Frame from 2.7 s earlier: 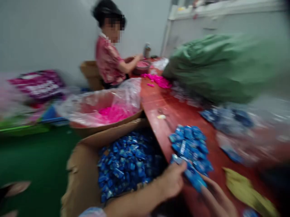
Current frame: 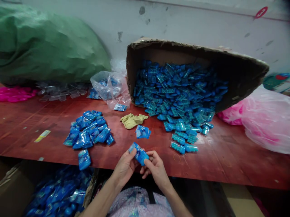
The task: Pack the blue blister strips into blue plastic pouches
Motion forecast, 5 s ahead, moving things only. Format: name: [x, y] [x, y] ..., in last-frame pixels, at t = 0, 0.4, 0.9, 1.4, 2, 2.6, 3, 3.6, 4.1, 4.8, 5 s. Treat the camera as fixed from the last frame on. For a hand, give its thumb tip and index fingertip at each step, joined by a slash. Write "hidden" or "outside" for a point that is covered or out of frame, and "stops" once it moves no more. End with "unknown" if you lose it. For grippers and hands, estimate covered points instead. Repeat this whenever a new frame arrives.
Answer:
blue pouch with blister pack inside: [139, 154] [145, 149] [155, 143] [145, 148] [144, 151] [143, 151] [143, 151] [139, 151] [141, 151] [142, 153] [140, 154]
left hand: [138, 148]/[139, 149] [129, 127]/[127, 119] [130, 117]/[127, 111] [144, 143]/[146, 144] [147, 150]/[148, 153] [143, 148]/[144, 150] [144, 148]/[144, 151] [141, 147]/[142, 150] [142, 148]/[145, 153] [137, 145]/[138, 145] [135, 145]/[136, 146]
right hand: [144, 158]/[145, 157] [152, 153]/[150, 148] [161, 148]/[160, 144] [150, 153]/[150, 147] [150, 157]/[149, 148] [150, 154]/[146, 147] [148, 153]/[146, 147] [145, 159]/[144, 147] [149, 152]/[147, 149] [145, 155]/[146, 153] [143, 157]/[143, 152]

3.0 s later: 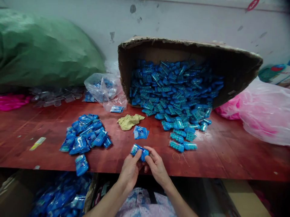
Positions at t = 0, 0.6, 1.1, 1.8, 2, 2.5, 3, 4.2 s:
blue pouch with blister pack inside: [140, 153] [137, 153] [139, 153] [139, 155] [138, 155] [138, 153] [138, 154] [140, 159]
left hand: [141, 149]/[142, 152] [138, 148]/[139, 152] [139, 150]/[143, 154] [134, 147]/[135, 146] [132, 147]/[134, 148] [138, 150]/[138, 151] [134, 146]/[136, 149] [139, 153]/[143, 154]
right hand: [146, 154]/[143, 148] [143, 161]/[141, 148] [146, 153]/[145, 150] [142, 157]/[144, 154] [141, 159]/[141, 153] [142, 163]/[139, 155] [140, 159]/[143, 155] [142, 170]/[139, 153]

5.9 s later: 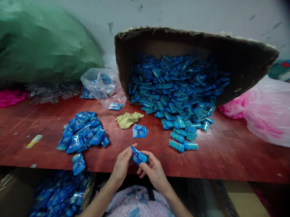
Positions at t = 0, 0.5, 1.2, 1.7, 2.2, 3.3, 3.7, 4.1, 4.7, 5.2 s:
blue pouch with blister pack inside: [139, 156] [137, 156] [138, 155] [138, 155] [139, 156] [142, 149] [141, 149] [142, 151] [139, 153] [140, 153]
left hand: [132, 149]/[137, 145] [132, 147]/[135, 147] [134, 150]/[136, 147] [134, 149]/[136, 148] [130, 145]/[135, 142] [142, 145]/[144, 142] [141, 145]/[141, 148] [143, 149]/[142, 152] [144, 152]/[143, 155] [142, 150]/[148, 158]
right hand: [140, 163]/[140, 153] [138, 166]/[138, 153] [139, 164]/[139, 152] [139, 165]/[140, 150] [143, 158]/[141, 152] [148, 152]/[146, 147] [147, 153]/[146, 147] [148, 154]/[146, 147] [144, 159]/[143, 149] [148, 155]/[143, 147]

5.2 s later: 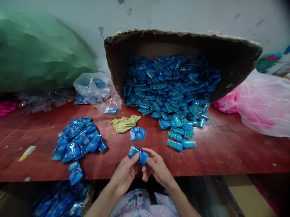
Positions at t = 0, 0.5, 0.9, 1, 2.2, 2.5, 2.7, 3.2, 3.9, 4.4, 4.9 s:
blue pouch with blister pack inside: [138, 156] [137, 159] [139, 160] [139, 160] [135, 160] [136, 160] [136, 161] [138, 160] [137, 160] [138, 159] [135, 156]
left hand: [140, 153]/[146, 161] [140, 156]/[142, 162] [144, 158]/[144, 164] [144, 158]/[145, 165] [140, 160]/[139, 160] [139, 162]/[142, 155] [141, 162]/[143, 161] [143, 160]/[146, 162] [143, 159]/[147, 162] [143, 160]/[148, 164] [138, 157]/[140, 162]
right hand: [146, 157]/[141, 149] [143, 164]/[141, 150] [146, 166]/[141, 154] [145, 167]/[140, 154] [141, 171]/[139, 162] [143, 169]/[143, 153] [143, 171]/[142, 154] [144, 170]/[142, 155] [144, 168]/[142, 158] [143, 167]/[139, 157] [139, 163]/[138, 159]

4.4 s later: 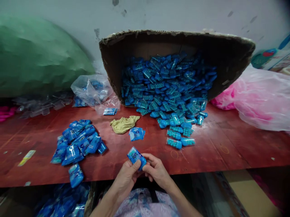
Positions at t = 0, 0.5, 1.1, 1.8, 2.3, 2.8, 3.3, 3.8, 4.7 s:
blue pouch with blister pack inside: [137, 159] [134, 156] [133, 157] [121, 155] [93, 148] stops
yellow cloth: [124, 124] [124, 124] [124, 124] [124, 124] [123, 123] [126, 122] [125, 121] [123, 116] [134, 129]
left hand: [141, 159]/[147, 163] [137, 157]/[139, 161] [130, 156]/[133, 160] [116, 152]/[121, 155] [119, 125]/[112, 118] [123, 123]/[120, 118] [123, 128]/[115, 122] [120, 117]/[121, 116] [130, 132]/[135, 127]
right hand: [142, 166]/[138, 157] [138, 162]/[137, 159] [135, 163]/[137, 161] [132, 162]/[131, 157] [126, 124]/[129, 119] [134, 141]/[134, 131] [132, 132]/[131, 122] [125, 116]/[125, 118] [138, 131]/[132, 129]

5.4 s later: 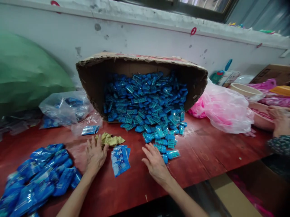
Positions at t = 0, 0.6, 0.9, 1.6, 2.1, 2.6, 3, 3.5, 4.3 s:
single flat blue pouch: hidden hidden [119, 163] [118, 174] [120, 170] [122, 166] [119, 167] stops
blue-green blister pack: [164, 159] [146, 158] [148, 160] [148, 160] [148, 160] [148, 160] [146, 160] [139, 163] [131, 175]
left hand: [107, 144]/[99, 136] [104, 155]/[97, 144] [114, 185]/[113, 172] [117, 171]/[119, 172] [121, 166]/[121, 171] [121, 162]/[122, 166] [118, 164]/[119, 173] [117, 165]/[118, 174] [113, 164]/[115, 172]
right hand: [144, 157]/[142, 148] [144, 163]/[139, 157] [127, 166]/[123, 165] [119, 173]/[118, 172] [122, 169]/[122, 176] [125, 163]/[126, 170] [141, 164]/[139, 159] [137, 166]/[136, 160] [128, 179]/[127, 168]

